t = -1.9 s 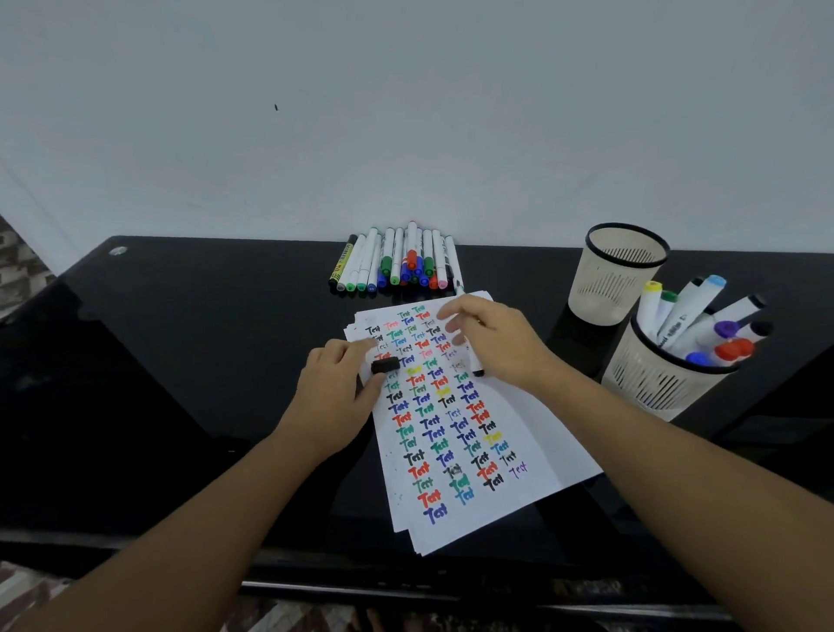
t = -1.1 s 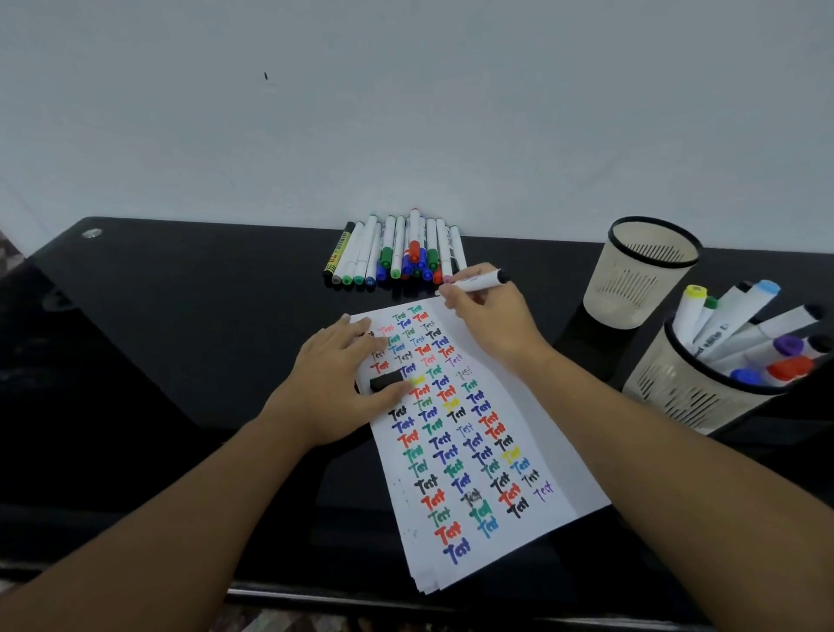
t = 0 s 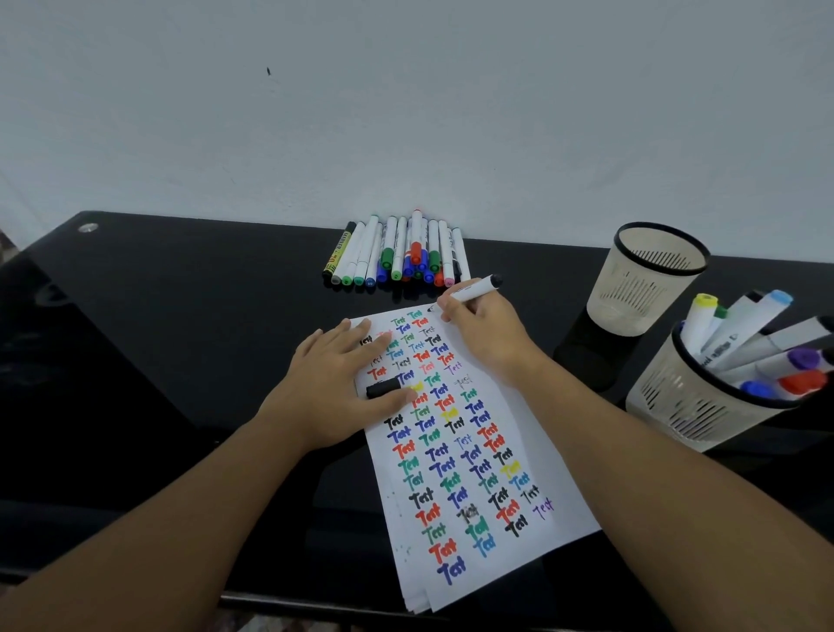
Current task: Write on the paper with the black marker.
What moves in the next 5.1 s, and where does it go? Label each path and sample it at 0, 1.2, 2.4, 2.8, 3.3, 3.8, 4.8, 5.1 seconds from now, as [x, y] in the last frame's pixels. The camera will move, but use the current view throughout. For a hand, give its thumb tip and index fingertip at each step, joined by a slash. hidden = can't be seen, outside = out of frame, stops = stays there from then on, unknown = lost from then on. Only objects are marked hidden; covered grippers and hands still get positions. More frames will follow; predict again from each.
white marker with black ends: [470, 292] [474, 292] [479, 292] [479, 292] [469, 290] [437, 339] [411, 360] [440, 333]
black marker cap: [383, 387] [382, 387] [383, 387] [383, 388] [373, 372] [364, 357] [376, 365] [414, 313]
left hand: [411, 392]/[391, 330] [410, 394]/[390, 331] [412, 391]/[391, 330] [413, 392]/[392, 330] [389, 380]/[379, 368] [370, 365]/[370, 346] [384, 377]/[382, 350] [402, 380]/[367, 302]
right hand: [441, 293]/[437, 298] [447, 295]/[443, 299] [454, 291]/[451, 298] [455, 291]/[451, 295] [473, 313]/[464, 260] [436, 347]/[430, 306] [402, 367]/[388, 342] [432, 341]/[420, 280]

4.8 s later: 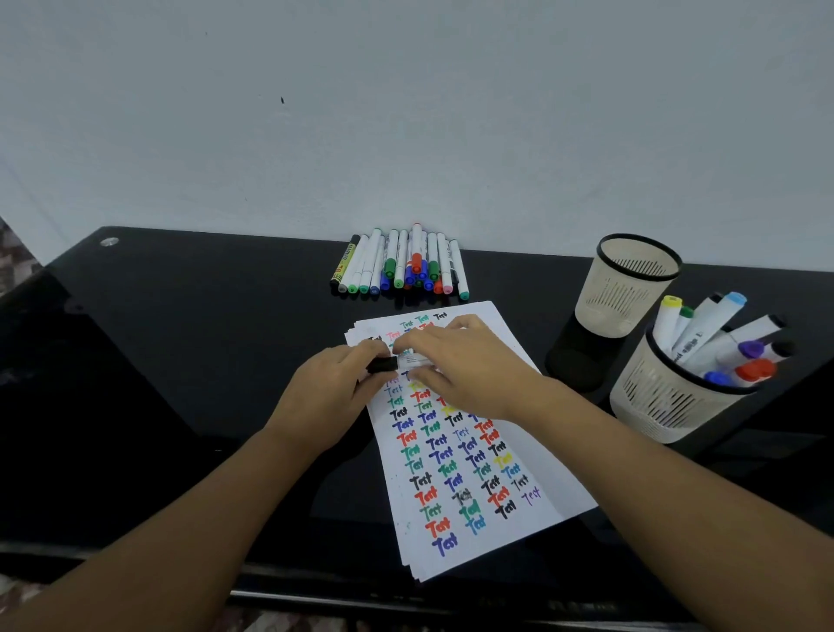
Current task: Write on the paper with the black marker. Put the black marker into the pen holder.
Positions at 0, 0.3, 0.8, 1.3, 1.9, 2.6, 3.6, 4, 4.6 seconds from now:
white marker with black ends: [413, 361] [440, 335] [477, 344] [490, 348] [580, 298] [707, 309] [676, 351] stops
black marker cap: [382, 365] [417, 317] [462, 325] [479, 329] [568, 292] hidden hidden hidden hidden
left hand: [389, 375]/[388, 351] [406, 378]/[373, 308] [407, 387]/[384, 347] [411, 388]/[384, 349] [449, 447]/[423, 367] [448, 445]/[420, 369] [412, 396]/[389, 341] stops
right hand: [406, 365]/[393, 343] [433, 342]/[422, 287] [464, 341]/[449, 300] [477, 348]/[461, 305] [569, 306]/[565, 310] [699, 305]/[729, 319] [487, 323]/[477, 313] [466, 301]/[454, 288] [483, 277]/[478, 262]

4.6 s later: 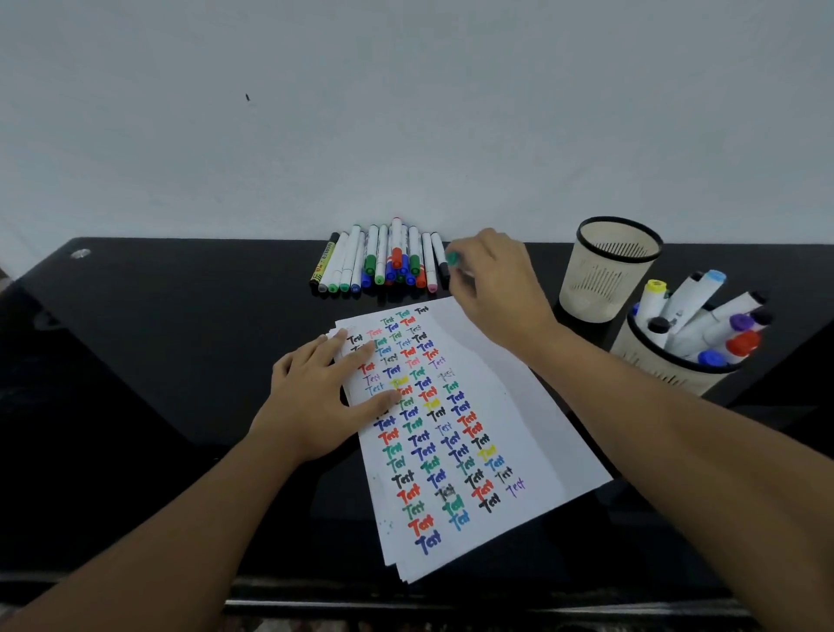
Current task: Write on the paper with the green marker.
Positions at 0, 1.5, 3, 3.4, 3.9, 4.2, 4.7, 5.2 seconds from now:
white marker with green ends: [455, 261] [385, 370] [473, 288] stops
white marker cap with green tip: hidden [366, 374] [354, 351] stops
left hand: [393, 392]/[373, 338] [370, 379]/[368, 363] [394, 393]/[381, 340] stops
right hand: [462, 268]/[456, 253] [386, 371]/[406, 369] [436, 297]/[434, 300] [434, 300]/[433, 303] [436, 299]/[433, 302] [441, 299]/[441, 303] stops

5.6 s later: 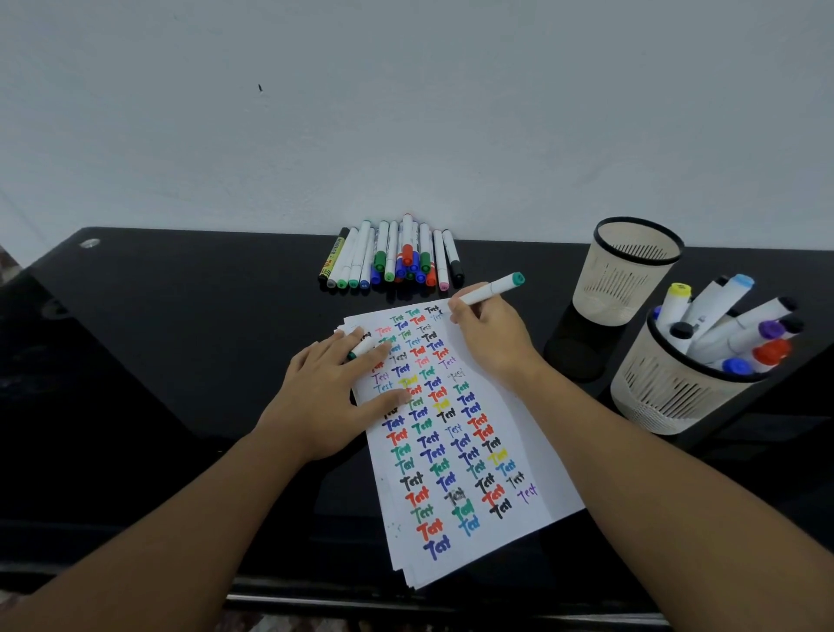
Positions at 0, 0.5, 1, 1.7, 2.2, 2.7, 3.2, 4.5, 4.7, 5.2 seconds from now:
white marker with green ends: [487, 291] [497, 288] [486, 292] [494, 290] [494, 289] [493, 289] [488, 292] [436, 323] [428, 332] [404, 346]
left hand: [403, 392]/[391, 339] [398, 384]/[377, 326] [400, 382]/[375, 324] [399, 382]/[376, 325] [398, 382]/[375, 325] [399, 382]/[374, 323] [399, 380]/[370, 320] [348, 349]/[347, 332] [350, 349]/[348, 331] [359, 364]/[361, 342]
right hand: [455, 297]/[451, 299] [464, 293]/[460, 297] [448, 300]/[444, 302] [456, 297]/[453, 301] [459, 297]/[455, 301] [460, 296]/[457, 300] [456, 296]/[453, 299] [440, 325]/[429, 309] [435, 332]/[421, 312] [408, 345]/[391, 335]

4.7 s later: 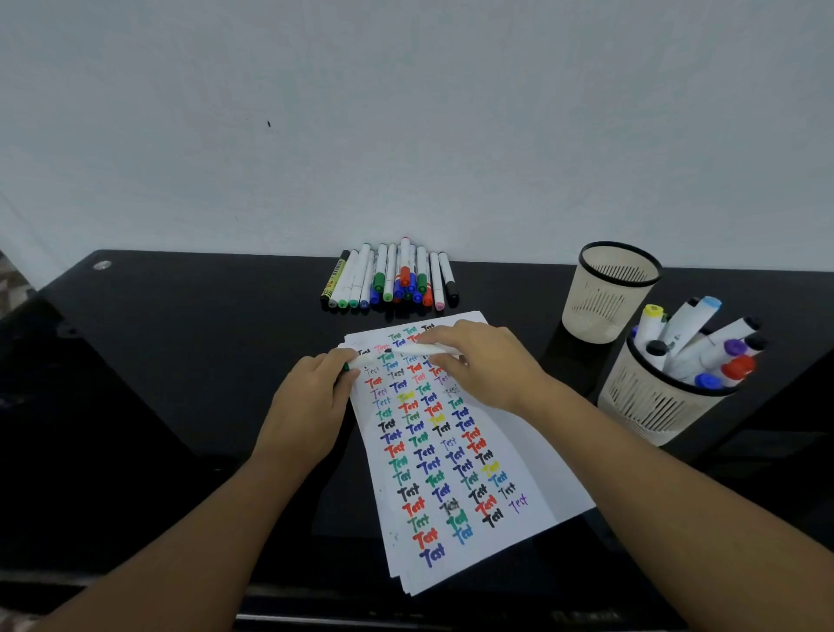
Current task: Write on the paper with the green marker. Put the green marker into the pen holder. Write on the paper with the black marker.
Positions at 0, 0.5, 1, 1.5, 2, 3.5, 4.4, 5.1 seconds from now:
white marker with green ends: [425, 349] [402, 363] [424, 348] [474, 336] [508, 322] [662, 331] [671, 350] [671, 350]
white marker cap with green tip: [360, 361] [369, 368] [402, 336] [433, 335] [469, 334] hidden hidden hidden
left hand: [350, 366]/[349, 349] [359, 380]/[361, 359] [381, 384]/[356, 328] [385, 392]/[366, 360] [414, 419]/[378, 348] [422, 450]/[382, 375] [401, 406]/[376, 352] [401, 407]/[376, 353]
right hand: [431, 349]/[418, 331] [405, 362]/[389, 352] [422, 356]/[407, 310] [470, 341]/[452, 301] [497, 325]/[512, 321] [670, 328]/[679, 296] [459, 307]/[446, 297] [468, 281]/[473, 276]

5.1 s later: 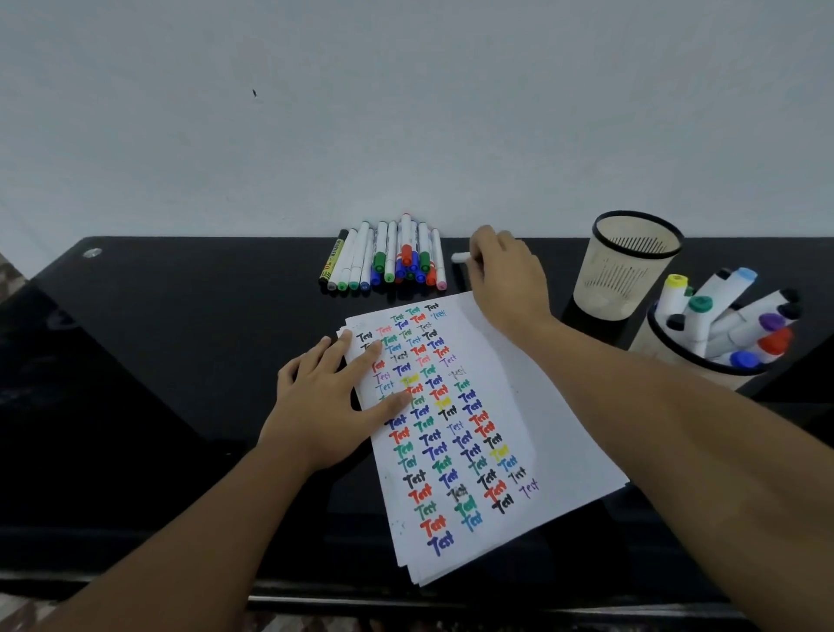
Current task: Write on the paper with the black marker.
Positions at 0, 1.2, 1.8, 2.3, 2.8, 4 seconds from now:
white marker with black ends: [465, 258] [400, 367] [452, 332] [487, 295] stops
left hand: [405, 392]/[379, 336] [377, 381]/[376, 355] [382, 375]/[363, 315] [401, 364]/[380, 321] stops
right hand: [473, 257]/[479, 253] [390, 366]/[388, 357] [462, 320]/[436, 302] [459, 298]/[457, 297] [453, 305]/[449, 316] [456, 305]/[457, 316]

